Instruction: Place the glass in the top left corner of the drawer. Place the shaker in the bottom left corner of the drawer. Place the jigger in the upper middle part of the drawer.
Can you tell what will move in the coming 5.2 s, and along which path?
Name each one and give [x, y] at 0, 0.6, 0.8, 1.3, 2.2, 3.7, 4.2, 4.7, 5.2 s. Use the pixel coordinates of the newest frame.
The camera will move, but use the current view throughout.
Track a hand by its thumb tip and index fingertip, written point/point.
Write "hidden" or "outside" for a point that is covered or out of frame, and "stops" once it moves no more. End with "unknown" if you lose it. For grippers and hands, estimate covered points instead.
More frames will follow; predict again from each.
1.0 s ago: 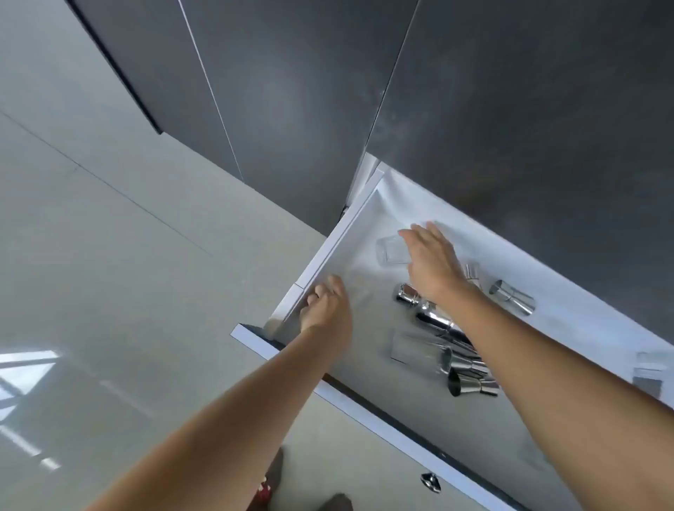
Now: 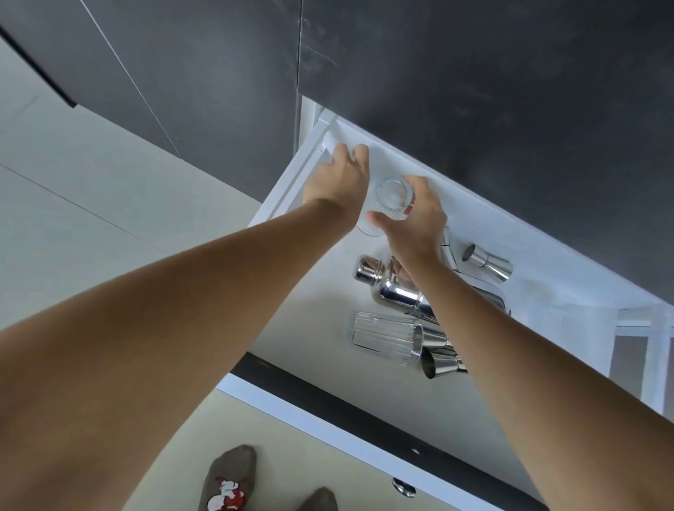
ribbed clear glass: [384, 337] [384, 337] [393, 336] [346, 314] hidden [328, 221] stops
ribbed clear glass with sticker: hidden [557, 328] [557, 328] [570, 329] [367, 229] [373, 243] stops
steel cocktail shaker: [411, 295] [411, 295] [411, 295] [411, 295] [411, 295] [334, 325] [322, 358] [314, 350] [314, 350]
steel jigger: [488, 262] [488, 262] [488, 262] [488, 262] [488, 262] [488, 262] [488, 262] [483, 261] [501, 261]
left hand: [348, 194]/[352, 147] [383, 342]/[388, 292] [379, 357]/[384, 305] [339, 352]/[328, 292] [303, 250]/[309, 210] [350, 326]/[353, 306] [367, 321]/[346, 320] [460, 265]/[460, 248] [449, 259]/[456, 250]
right hand: [366, 207]/[395, 187] [566, 336]/[571, 310] [540, 341]/[574, 322] [548, 331]/[551, 328] [356, 250]/[386, 211] [377, 338]/[381, 305] [384, 363]/[388, 341] [490, 286]/[499, 263] [487, 275]/[498, 265]

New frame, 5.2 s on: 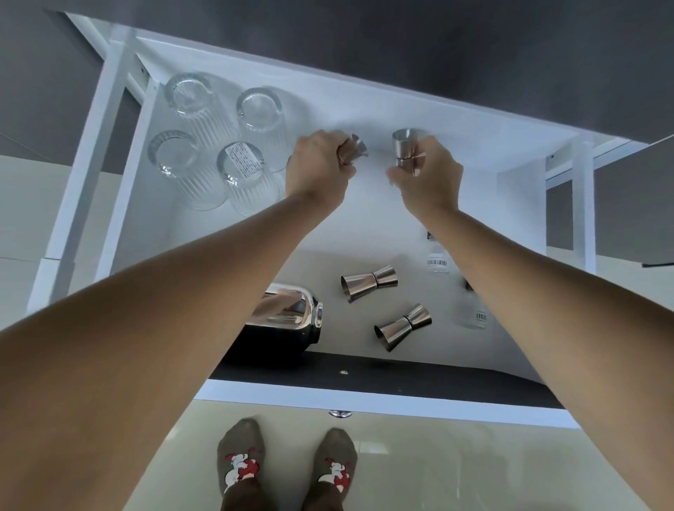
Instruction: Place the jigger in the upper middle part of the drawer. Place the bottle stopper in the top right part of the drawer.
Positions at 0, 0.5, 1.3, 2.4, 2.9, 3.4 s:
steel jigger: [370, 282] [370, 282] [347, 182] [337, 191] stops
steel jigger: [403, 327] [403, 327] [407, 195] [389, 201] stops
small clear bottle with black stopper: [436, 256] [436, 256] [436, 256] [457, 227] [459, 206] [470, 205]
small clear bottle with black stopper: [473, 307] [473, 307] [473, 307] [517, 239] [500, 212] [507, 209]
left hand: [346, 167]/[351, 154] [349, 171]/[325, 142] [348, 208]/[338, 196] [448, 242]/[435, 233] [446, 217]/[443, 195] [357, 355]/[342, 330]
right hand: [394, 171]/[405, 156] [392, 181]/[421, 154] [386, 207]/[400, 196] [494, 250]/[505, 242] [468, 221]/[487, 202] [462, 351]/[469, 348]

